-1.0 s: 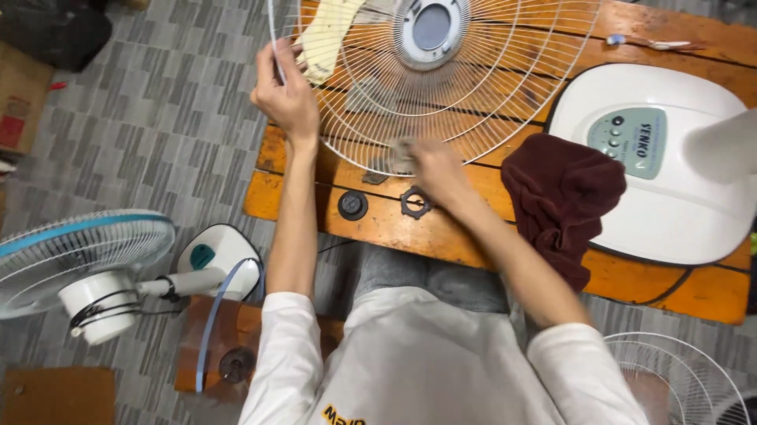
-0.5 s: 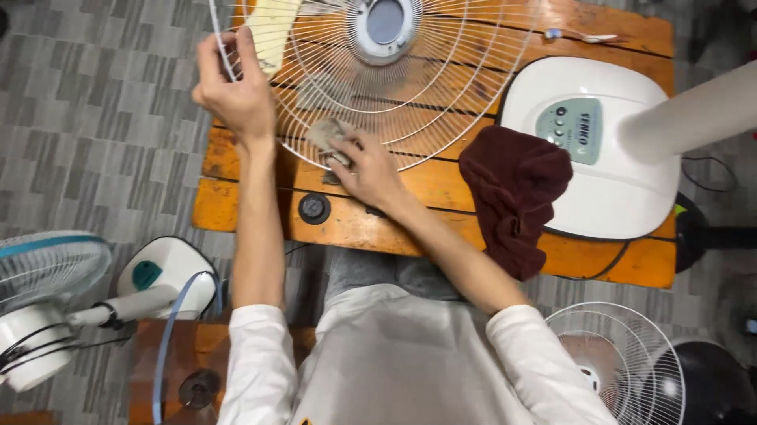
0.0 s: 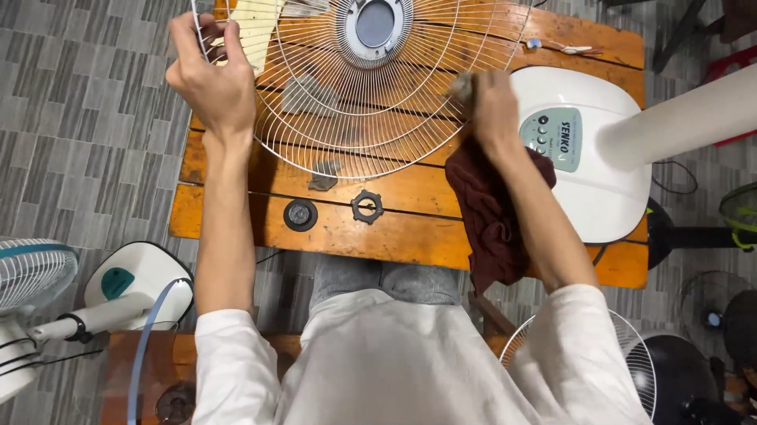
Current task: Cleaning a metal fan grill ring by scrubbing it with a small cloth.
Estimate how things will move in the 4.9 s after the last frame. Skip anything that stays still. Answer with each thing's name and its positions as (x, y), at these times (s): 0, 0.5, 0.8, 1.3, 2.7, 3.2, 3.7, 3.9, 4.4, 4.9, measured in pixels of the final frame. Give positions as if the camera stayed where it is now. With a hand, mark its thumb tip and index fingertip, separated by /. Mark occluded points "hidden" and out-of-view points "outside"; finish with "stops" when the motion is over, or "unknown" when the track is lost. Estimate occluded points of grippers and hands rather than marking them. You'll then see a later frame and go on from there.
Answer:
small grey scrubbing cloth: (462, 90) (444, 86) (450, 57) (435, 97) (421, 50) (379, 79) (333, 52) (371, 79) (396, 157) outside
left hand: (231, 20)/(212, 18) (230, 24)/(213, 17) (229, 22)/(212, 17) (231, 19)/(214, 12) (225, 35)/(209, 26) (228, 42)/(214, 33) (229, 39)/(213, 27) (228, 38)/(211, 26) (226, 39)/(206, 26) (229, 41)/(212, 35)
right hand: (461, 86)/(471, 84) (448, 74)/(446, 96) (458, 61)/(466, 48) (438, 102)/(430, 94) (402, 66)/(415, 52) (308, 44)/(302, 21) (334, 70)/(329, 59) (372, 93)/(366, 84) (388, 175)/(388, 163) outside

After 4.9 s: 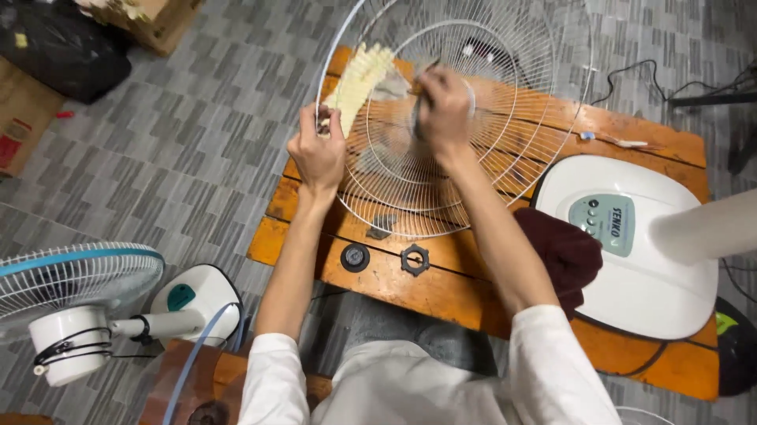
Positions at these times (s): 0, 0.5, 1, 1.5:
round white wire fan grill: (452, 109) (449, 105) (438, 112) (436, 114)
small grey scrubbing cloth: (423, 78) (368, 13) (341, 44) (314, 110)
left hand: (336, 113)/(327, 109) (335, 109)/(327, 109) (309, 116)/(311, 116) (300, 120)/(305, 113)
right hand: (425, 83)/(420, 76) (364, 25)/(366, 14) (341, 56)/(345, 35) (317, 124)/(311, 115)

